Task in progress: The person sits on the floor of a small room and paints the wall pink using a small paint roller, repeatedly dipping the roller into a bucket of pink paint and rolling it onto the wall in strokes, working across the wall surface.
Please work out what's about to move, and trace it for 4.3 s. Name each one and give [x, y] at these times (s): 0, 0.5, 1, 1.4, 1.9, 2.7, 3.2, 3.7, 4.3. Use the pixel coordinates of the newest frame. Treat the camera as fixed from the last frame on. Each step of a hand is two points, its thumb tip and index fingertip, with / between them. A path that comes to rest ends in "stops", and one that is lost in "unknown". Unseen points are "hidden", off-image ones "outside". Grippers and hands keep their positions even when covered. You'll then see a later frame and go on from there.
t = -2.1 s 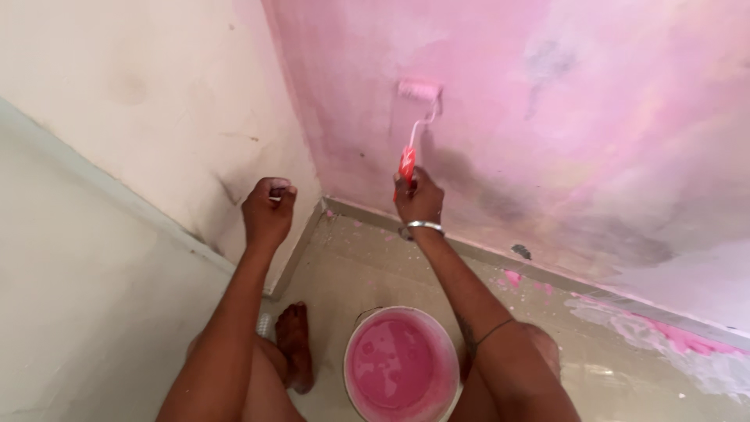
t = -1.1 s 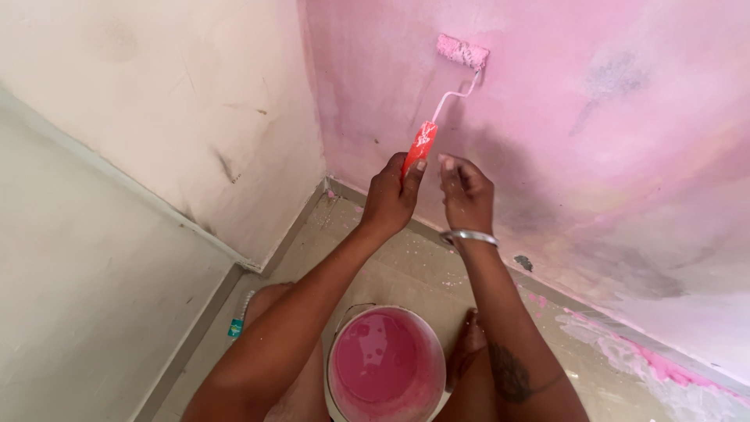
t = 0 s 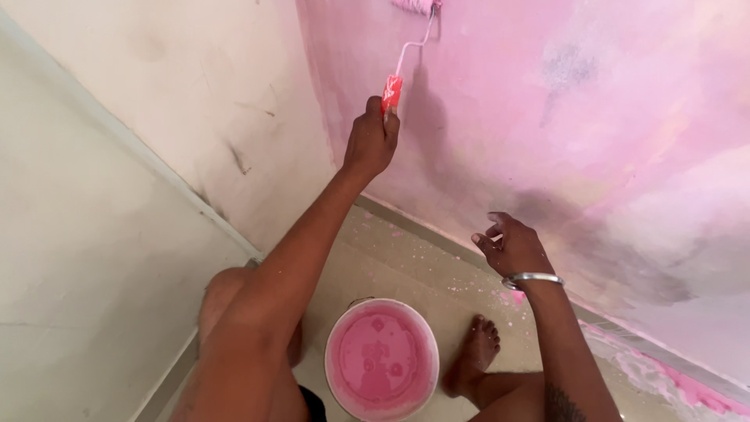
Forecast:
small paint roller with red-orange handle: [397, 74] [384, 126] [363, 12] [370, 110] outside outside outside [335, 66] [353, 126]
left hand: [392, 115]/[383, 118] [382, 150]/[374, 154] [372, 46]/[356, 53] [374, 134]/[356, 138] outside outside [325, 9]/[312, 33] unknown
right hand: [474, 236]/[490, 213] [472, 247]/[491, 220] [465, 244]/[483, 219] [457, 254]/[470, 228] [451, 260]/[460, 230] [450, 259]/[458, 231] [442, 254]/[449, 227] [447, 257]/[454, 230] [456, 260]/[465, 235]

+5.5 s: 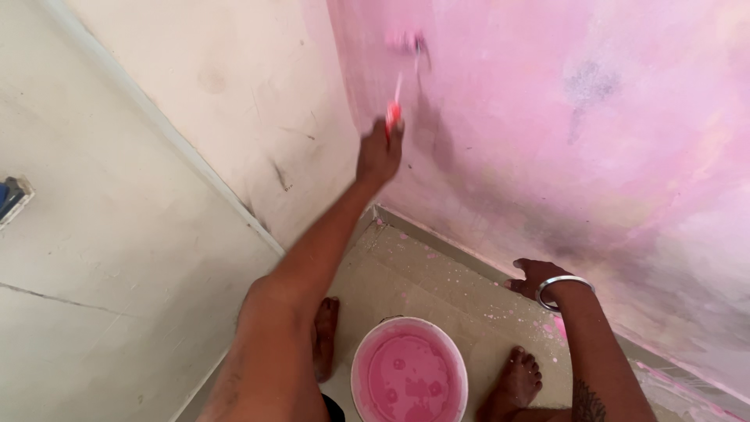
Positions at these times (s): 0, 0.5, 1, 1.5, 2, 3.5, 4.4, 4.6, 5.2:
small paint roller with red-orange handle: [396, 102] [414, 72] [425, 75] [449, 99] [475, 74] [423, 207] [410, 194] [426, 171] [421, 190]
left hand: [400, 122]/[392, 125] [417, 91]/[404, 97] [429, 94]/[412, 101] [452, 123]/[434, 127] [481, 109]/[460, 114] [427, 220]/[414, 219] [416, 210]/[407, 202] [430, 190]/[421, 185] [427, 207]/[417, 203]
right hand: [505, 285]/[518, 261] [508, 285]/[519, 261] [503, 287]/[514, 263] [505, 286]/[516, 262] [507, 287]/[518, 264] [506, 302]/[517, 278] [498, 304]/[506, 283] stops

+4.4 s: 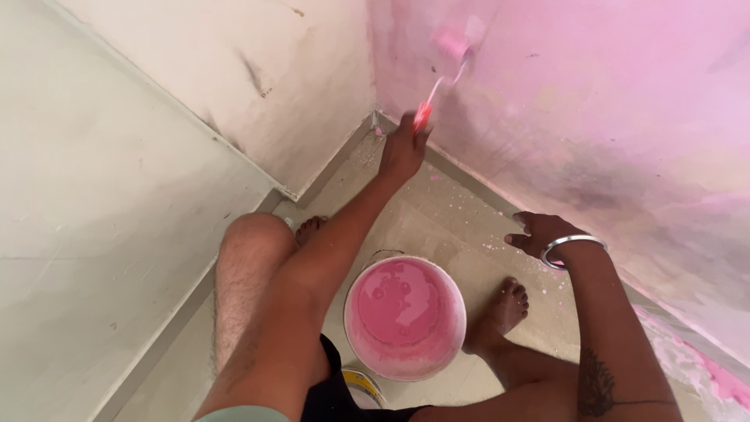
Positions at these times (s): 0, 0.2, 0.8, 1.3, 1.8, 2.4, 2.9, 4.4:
small paint roller with red-orange handle: [428, 101] [454, 71] [442, 97] [443, 109] [475, 143] [475, 149] [470, 94] [399, 6]
left hand: [433, 123]/[422, 110] [456, 100]/[444, 90] [446, 121]/[433, 112] [449, 134]/[436, 127] [474, 168]/[463, 160] [476, 172]/[461, 164] [469, 119]/[456, 110] [409, 30]/[403, 12]

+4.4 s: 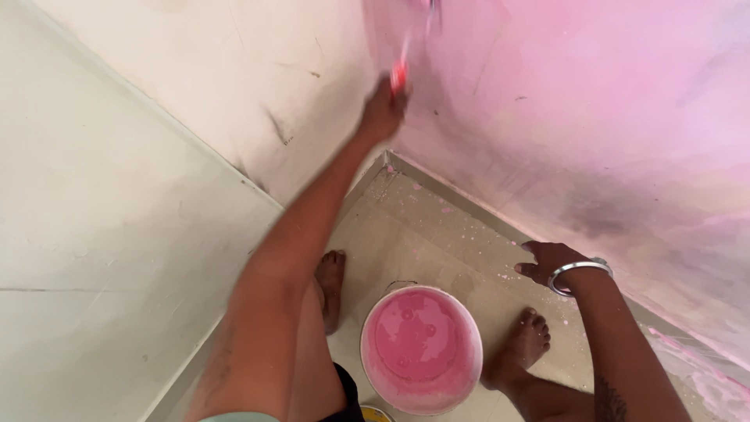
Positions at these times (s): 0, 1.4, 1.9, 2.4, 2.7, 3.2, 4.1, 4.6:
small paint roller with red-orange handle: [402, 63] [491, 296] [463, 362] [456, 318] [456, 326] [455, 340] [446, 338] hidden
left hand: [412, 83]/[406, 68] [486, 355]/[485, 334] [417, 287]/[425, 279] [428, 300]/[435, 288] [435, 296]/[442, 288] [432, 292]/[439, 286] [431, 287]/[435, 276] [443, 286]/[447, 277]
right hand: [516, 269]/[524, 244] [490, 304]/[487, 320] [468, 373]/[482, 363] [439, 330]/[437, 319] [443, 320]/[443, 313] [457, 362]/[460, 358] [446, 341]/[451, 328] [433, 356]/[434, 342]

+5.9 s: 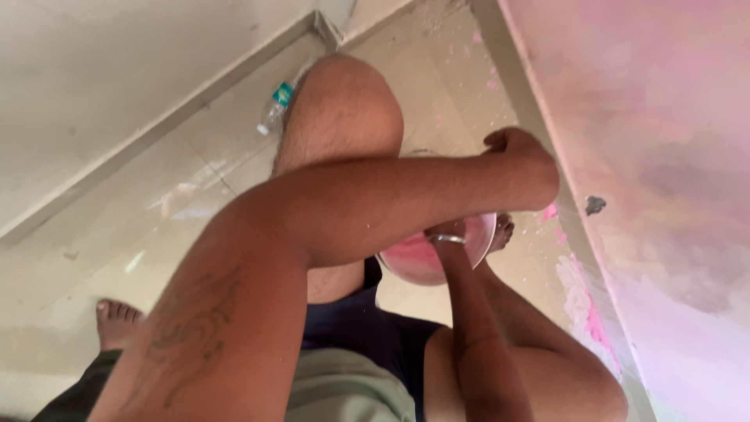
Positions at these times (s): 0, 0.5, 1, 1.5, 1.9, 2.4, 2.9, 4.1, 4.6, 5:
small paint roller with red-orange handle: hidden [430, 233] [478, 244] [493, 252] [498, 248] [490, 243] [472, 243] [470, 232] [459, 228] [456, 222]
left hand: [497, 195]/[500, 181] [505, 199]/[508, 183] [502, 195]/[517, 180] [486, 163]/[492, 148] [472, 161]/[466, 145] [503, 184]/[503, 164] [529, 192]/[531, 179] [407, 305]/[408, 303] [398, 295]/[396, 295] [405, 293]/[410, 292]
right hand: [424, 208]/[430, 199] [431, 237]/[439, 229] [496, 272]/[494, 247] [519, 278]/[512, 255] [523, 274]/[518, 249] [510, 257]/[506, 244] [486, 254]/[484, 242] [489, 241]/[487, 232] [481, 232]/[486, 223] [474, 222]/[484, 214]

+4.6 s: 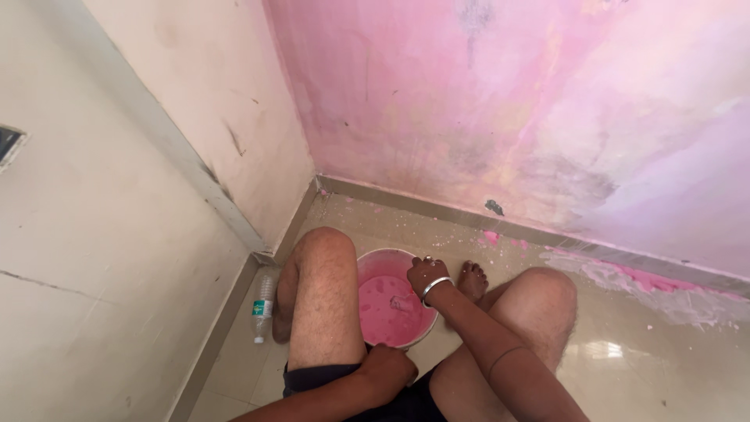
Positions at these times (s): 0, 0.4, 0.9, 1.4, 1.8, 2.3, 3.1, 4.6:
small paint roller with red-orange handle: [408, 298] [405, 296] [411, 299] [410, 309] [406, 308] [412, 289] [442, 303] [606, 15]
left hand: [398, 379]/[399, 382] [404, 373]/[410, 371] [381, 388]/[379, 381] [378, 375]/[373, 368] [386, 363]/[390, 363] [353, 190]/[347, 182] [360, 151]/[359, 156] [344, 149]/[345, 155]
right hand: [422, 287]/[421, 279] [414, 285]/[415, 275] [419, 292]/[416, 278] [418, 302]/[417, 286] [418, 300]/[416, 284] [431, 299]/[418, 283] [452, 311]/[447, 299] [587, 59]/[605, 49]

